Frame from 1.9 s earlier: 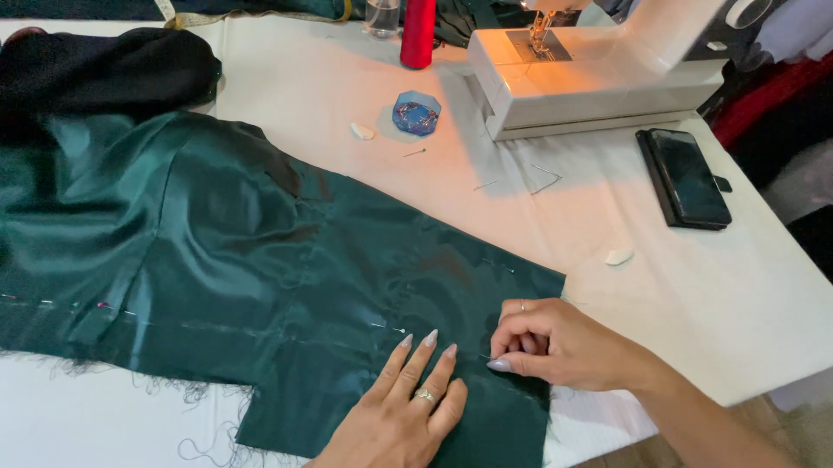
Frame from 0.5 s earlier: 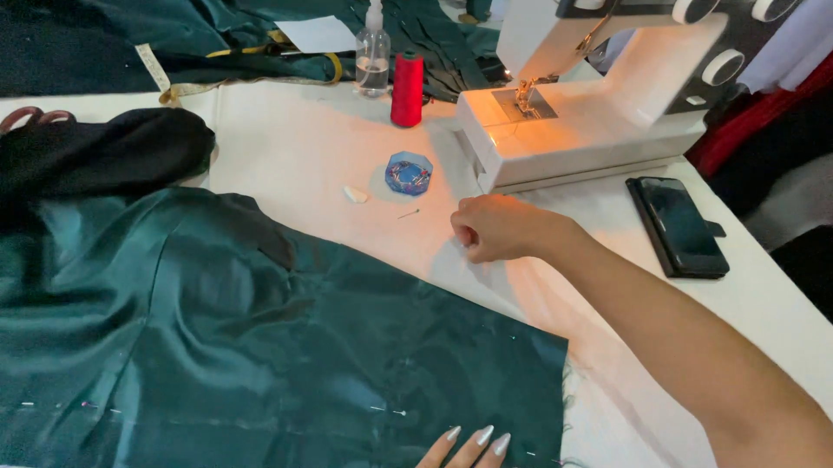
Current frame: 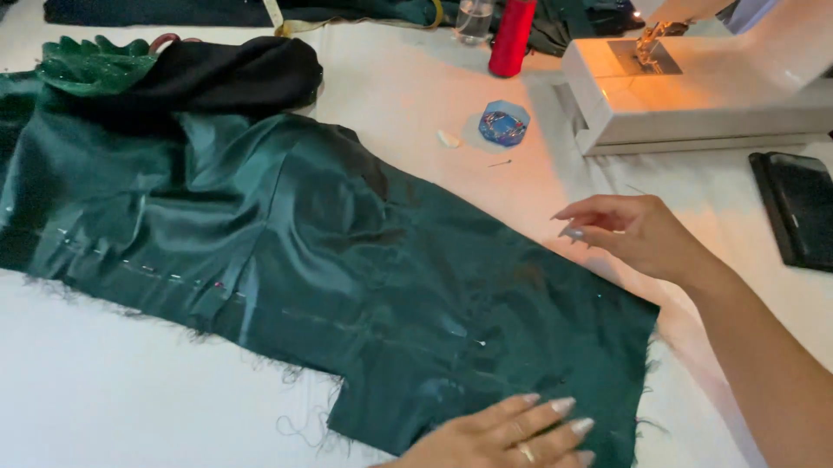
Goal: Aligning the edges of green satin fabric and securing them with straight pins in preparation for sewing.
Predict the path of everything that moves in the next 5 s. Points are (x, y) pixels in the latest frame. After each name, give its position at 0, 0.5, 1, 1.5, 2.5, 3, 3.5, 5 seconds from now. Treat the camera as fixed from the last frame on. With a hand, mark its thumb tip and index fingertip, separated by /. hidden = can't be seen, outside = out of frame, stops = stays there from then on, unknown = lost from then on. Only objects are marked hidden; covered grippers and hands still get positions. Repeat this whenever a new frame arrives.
silver straight pin: (561, 229) (434, 317) (419, 312) (416, 311) (425, 341) (423, 328) stops
left hand: outside/(589, 456) (420, 364)/(405, 336) (412, 378)/(395, 338) (412, 382)/(409, 344) (411, 379)/(403, 345) (410, 380)/(392, 335) (411, 381)/(388, 340) (414, 380)/(380, 360)
right hand: (580, 233)/(558, 221) (447, 322)/(437, 319) (436, 317)/(426, 311) (434, 314)/(425, 311) (436, 335)/(424, 346) (447, 334)/(448, 335) (431, 329)/(440, 325) (427, 325)/(444, 309)

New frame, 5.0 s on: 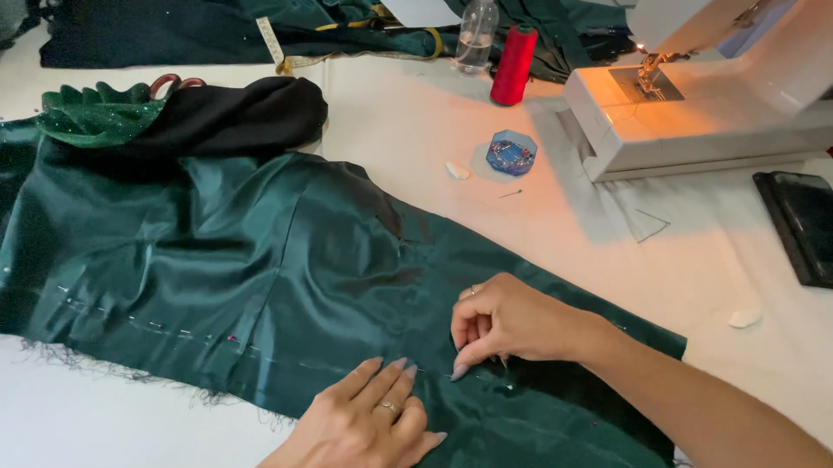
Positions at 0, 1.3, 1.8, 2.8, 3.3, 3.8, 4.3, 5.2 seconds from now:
straight pin with round head: (512, 194) (514, 201) (493, 255) (370, 342) (380, 355) (381, 354) (382, 358) (380, 368)
left hand: (442, 437)/(404, 417) (397, 377)/(382, 313) (383, 361)/(371, 304) (351, 347)/(346, 306) (398, 411)/(354, 343) (400, 414)/(351, 343) stops
right hand: (452, 376)/(469, 358) (525, 204)/(537, 214) (488, 241)/(488, 248) (367, 337)/(363, 333) (382, 351)/(383, 349) (383, 350)/(384, 349) (392, 359)/(390, 357) (395, 377)/(409, 373)

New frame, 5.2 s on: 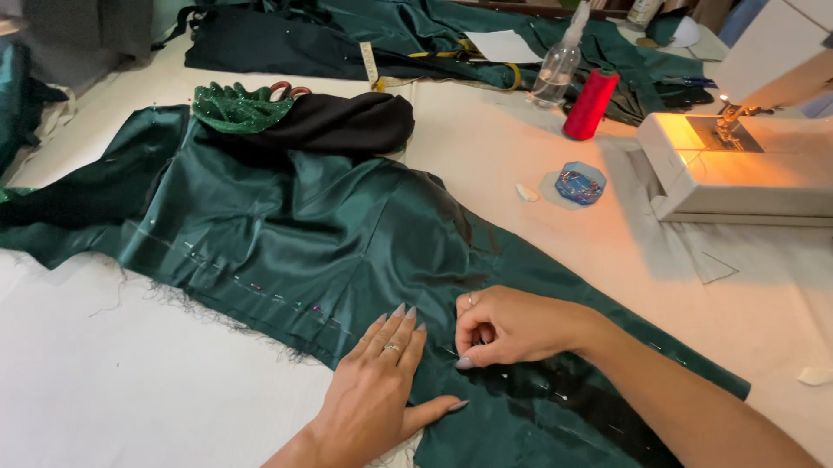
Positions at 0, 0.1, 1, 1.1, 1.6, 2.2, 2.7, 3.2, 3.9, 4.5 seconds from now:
thin straight pin: hidden hidden hidden hidden hidden hidden hidden (610, 189) (385, 350) (375, 352)
blue pin box: (579, 183) (579, 183) (579, 183) (579, 183) (579, 183) (579, 184) (592, 208) stops
left hand: (462, 403)/(423, 328) (458, 402)/(423, 327) (461, 404)/(421, 336) (459, 405)/(421, 337) (460, 400)/(415, 335) (449, 347)/(448, 339) (322, 309)/(349, 286) (318, 324)/(304, 278) (385, 379)/(378, 350) (367, 354)/(360, 371)
right hand: (461, 365)/(474, 364) (462, 364)/(473, 363) (455, 357)/(465, 355) (453, 357)/(462, 353) (448, 353)/(464, 338) (591, 188)/(582, 198) (594, 200)/(585, 200) (617, 188)/(618, 196) (409, 341)/(410, 339) (393, 345)/(396, 343)

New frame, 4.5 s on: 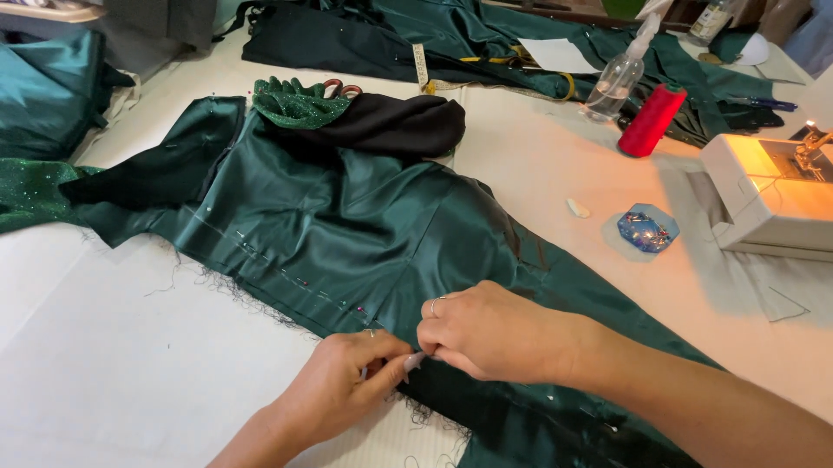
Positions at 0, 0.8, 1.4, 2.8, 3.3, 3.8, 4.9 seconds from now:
thin straight pin: (419, 358) (403, 328) (438, 329) (438, 341) (436, 339) (432, 336) (441, 337)
left hand: (413, 359)/(404, 376) (390, 325)/(408, 347) (449, 391)/(415, 318) (454, 395)/(410, 317) (453, 400)/(398, 327) (454, 399)/(405, 327) (450, 415)/(414, 315)
right hand: (437, 352)/(440, 351) (415, 329)/(410, 332) (444, 330)/(447, 337) (446, 351)/(456, 358) (439, 346)/(444, 350) (438, 343)/(441, 345) (482, 323)/(466, 306)

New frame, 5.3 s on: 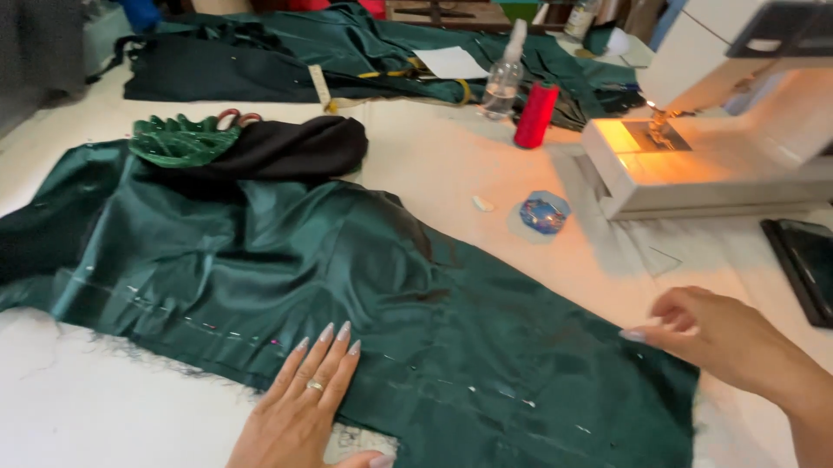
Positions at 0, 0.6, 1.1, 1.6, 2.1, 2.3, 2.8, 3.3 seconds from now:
green satin garment: (345, 292) (348, 296) (403, 313) (399, 316) (392, 314) (392, 313) (388, 313) (397, 312)
left hand: (387, 452)/(358, 343) (382, 445)/(372, 345) outside/(453, 382) (524, 445)/(521, 350) (522, 449)/(517, 346) (524, 453)/(515, 345) (527, 448)/(512, 340) (519, 424)/(512, 343)
right hand: (621, 329)/(656, 335) (646, 399)/(652, 328) (729, 400)/(731, 386) (526, 253)/(528, 242) (481, 229)/(478, 236) (487, 219)/(491, 228) (497, 239)/(491, 239) (482, 306)/(489, 310)

